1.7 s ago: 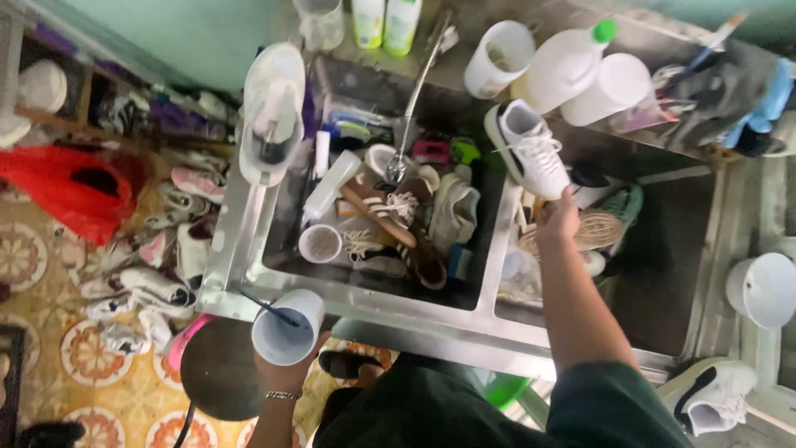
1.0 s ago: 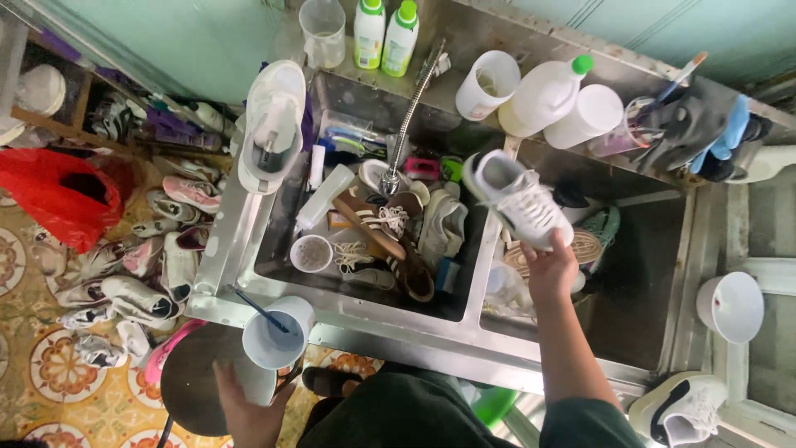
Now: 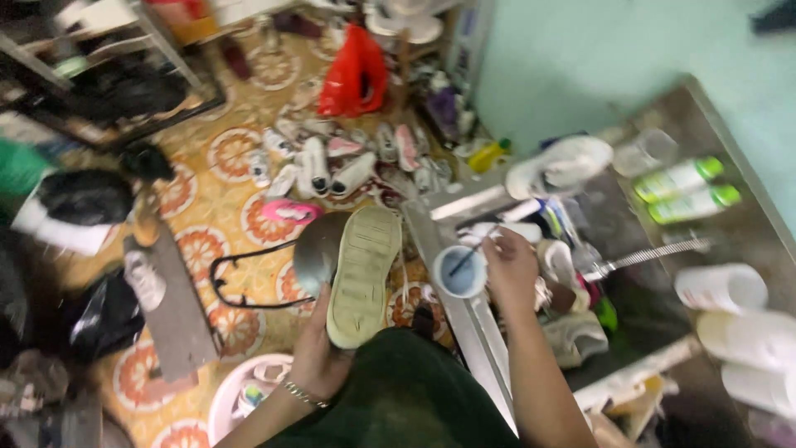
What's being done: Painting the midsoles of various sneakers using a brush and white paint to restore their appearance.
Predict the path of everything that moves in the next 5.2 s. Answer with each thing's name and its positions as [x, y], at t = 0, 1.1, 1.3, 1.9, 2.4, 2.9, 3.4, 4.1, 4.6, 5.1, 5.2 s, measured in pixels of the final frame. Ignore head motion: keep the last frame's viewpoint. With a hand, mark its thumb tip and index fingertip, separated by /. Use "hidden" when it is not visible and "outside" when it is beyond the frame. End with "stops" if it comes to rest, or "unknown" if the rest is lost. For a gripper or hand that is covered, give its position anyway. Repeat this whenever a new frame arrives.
white sneaker with black stripe: [364, 276] [340, 275] [357, 273] [383, 267] [367, 280] [345, 282] [335, 281] [334, 272] [327, 275] [322, 283] [322, 283]
long dark blue paintbrush: [473, 253] [488, 277] [508, 280] [512, 298] [505, 299] [477, 315] [495, 279] [480, 297] [484, 279] [468, 310] [474, 296]
left hand: [332, 287]/[359, 278] [337, 305]/[347, 319] [351, 300]/[358, 320] [359, 279]/[346, 313] [339, 297]/[329, 336] [319, 306]/[310, 349] [312, 306]/[307, 348] [309, 299]/[306, 341] [310, 287]/[303, 332] stops
right hand: [486, 238]/[499, 229] [471, 269]/[473, 268] [510, 274]/[502, 282] [535, 297]/[537, 290] [521, 297]/[525, 298] [490, 301]/[495, 302] [494, 279]/[497, 290] [482, 278]/[483, 279] [485, 269]/[488, 269] [466, 287]/[473, 291] [472, 278]/[476, 280]

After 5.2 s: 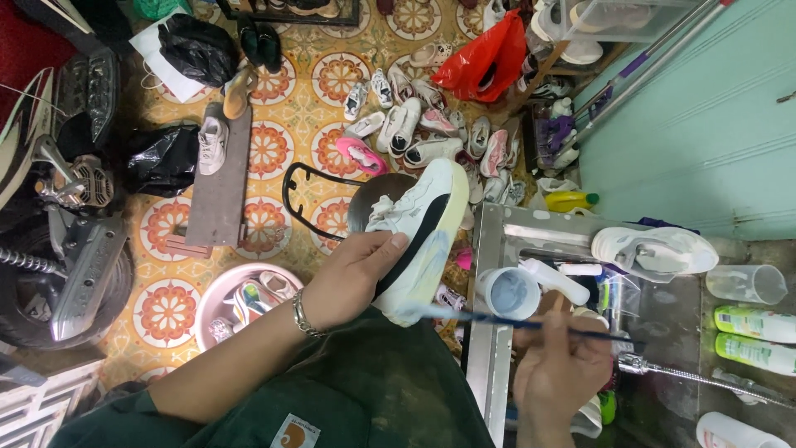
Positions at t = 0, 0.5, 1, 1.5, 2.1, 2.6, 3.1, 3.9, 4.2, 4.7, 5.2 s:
white sneaker with black stripe: [419, 239] [429, 248] [435, 257] [436, 262] [434, 265] [431, 264] [429, 262] [410, 223] [393, 212] [429, 248] [473, 288]
long dark blue paintbrush: [522, 325] [545, 315] [550, 332] [584, 306] [589, 299] [554, 312] [586, 298] [621, 318] [549, 316] [590, 338] [618, 345]
left hand: [406, 237]/[378, 273] [404, 249]/[375, 282] [404, 266]/[366, 291] [404, 273]/[364, 296] [401, 274]/[358, 296] [399, 273]/[357, 295] [397, 271]/[356, 294] [370, 247]/[358, 279] [353, 244]/[351, 261] [403, 249]/[377, 265] [442, 273]/[399, 281]
right hand: [554, 311]/[559, 315] [574, 307]/[574, 315] [581, 320]/[584, 332] [615, 308]/[607, 323] [620, 300]/[618, 310] [600, 307]/[597, 315] [616, 301]/[614, 312] [632, 313]/[635, 329] [534, 299]/[539, 308] [608, 334]/[601, 339] [652, 368]/[653, 374]

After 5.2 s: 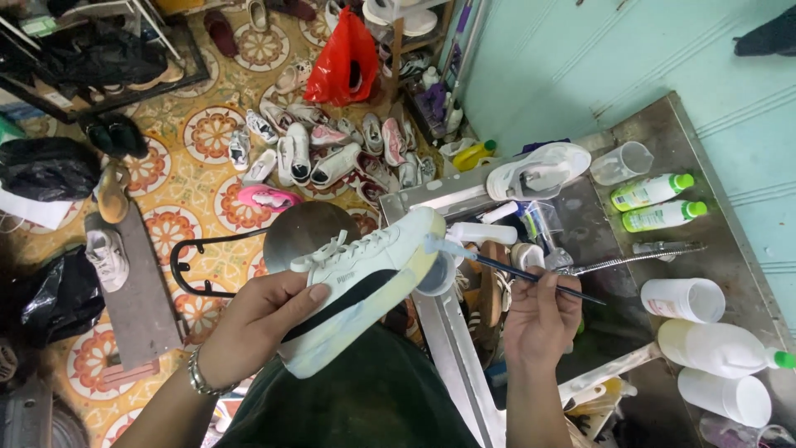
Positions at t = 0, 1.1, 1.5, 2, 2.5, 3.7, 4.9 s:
white sneaker with black stripe: [361, 289] [349, 288] [342, 294] [341, 301] [337, 304] [334, 310] [307, 271]
long dark blue paintbrush: [516, 273] [516, 281] [511, 291] [527, 263] [514, 274] [511, 261] [516, 272]
left hand: [325, 290]/[284, 319] [309, 303]/[265, 339] [297, 303]/[251, 340] [293, 309]/[245, 346] [282, 318]/[243, 352] [272, 330]/[234, 361] [279, 271]/[285, 275]
right hand: [549, 279]/[550, 283] [543, 282]/[550, 286] [542, 282]/[547, 286] [549, 266]/[553, 268] [544, 267]/[548, 268] [535, 249]/[540, 260] [535, 267]/[541, 270]

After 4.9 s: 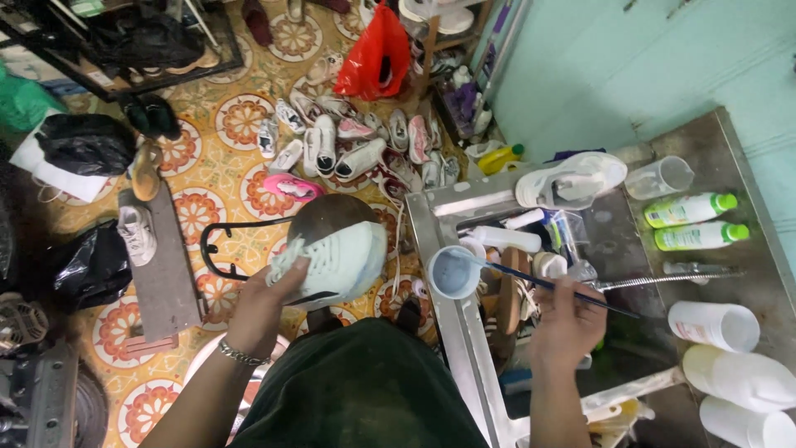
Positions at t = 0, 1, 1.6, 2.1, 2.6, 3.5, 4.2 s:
white sneaker with black stripe: [331, 264] [355, 289] [344, 294] [349, 307] [341, 290] [319, 276] [366, 283]
long dark blue paintbrush: [541, 283] [514, 302] [519, 288] [491, 282] [512, 263] [535, 283] [505, 304]
left hand: [304, 262]/[309, 266] [323, 282]/[324, 267] [313, 290]/[317, 277] [314, 307]/[315, 293] [303, 289]/[305, 272] [289, 243]/[292, 246] [355, 214]/[352, 231]
right hand: [562, 279]/[568, 283] [556, 288]/[561, 290] [550, 283]/[555, 284] [514, 258]/[520, 262] [535, 251]/[536, 258] [540, 276]/[544, 286] [537, 298]/[543, 302]

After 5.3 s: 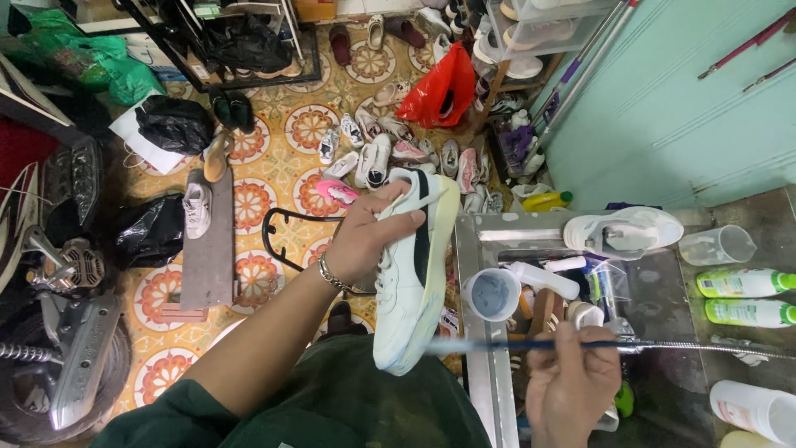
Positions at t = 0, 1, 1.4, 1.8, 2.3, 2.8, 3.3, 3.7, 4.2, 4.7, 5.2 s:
white sneaker with black stripe: [413, 270] [410, 293] [386, 276] [373, 278] [411, 282] [445, 305] [436, 301] [427, 297] stops
long dark blue paintbrush: [535, 345] [527, 332] [585, 319] [520, 312] [579, 328] [605, 344] [583, 362] [576, 346] [559, 355] [572, 343] [528, 364]
left hand: [423, 216]/[397, 232] [430, 244]/[408, 251] [383, 205]/[371, 244] [373, 224]/[375, 234] [417, 218]/[423, 225] [471, 227]/[437, 259] [461, 226]/[430, 255] [448, 223]/[423, 252] [442, 226]/[427, 239] [441, 248]/[451, 216] [439, 228]/[433, 245]
right hand: [566, 323]/[571, 333] [556, 315]/[560, 328] [583, 305]/[592, 316] [496, 297]/[504, 306] [610, 332]/[607, 342] [625, 355]/[631, 361] [619, 366]/[629, 370] [600, 353]/[608, 358] [593, 360]/[602, 365] [601, 357]/[609, 365] [579, 367]/[589, 372]

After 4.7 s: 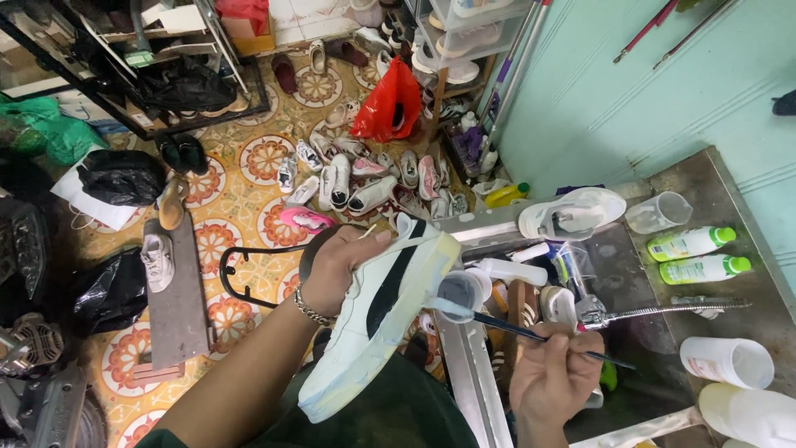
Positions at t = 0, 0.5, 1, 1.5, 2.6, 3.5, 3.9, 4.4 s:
white sneaker with black stripe: [379, 315] [382, 311] [375, 314] [356, 286] [361, 251] [389, 284] [391, 283] [413, 280]
long dark blue paintbrush: [530, 333] [492, 362] [552, 321] [549, 306] [542, 304] [549, 342] [550, 338] [572, 324]
left hand: [391, 264]/[393, 232] [385, 244]/[382, 262] [390, 244]/[351, 277] [342, 229]/[333, 245] [359, 231]/[352, 251] [405, 247]/[369, 273] [403, 251]/[372, 276] [399, 282]/[398, 297]
right hand: [558, 342]/[565, 349] [538, 356]/[547, 359] [572, 328]/[582, 335] [541, 298]/[552, 305] [564, 310]/[571, 313] [561, 345]/[576, 351] [568, 343]/[580, 345] [594, 333]/[602, 338]

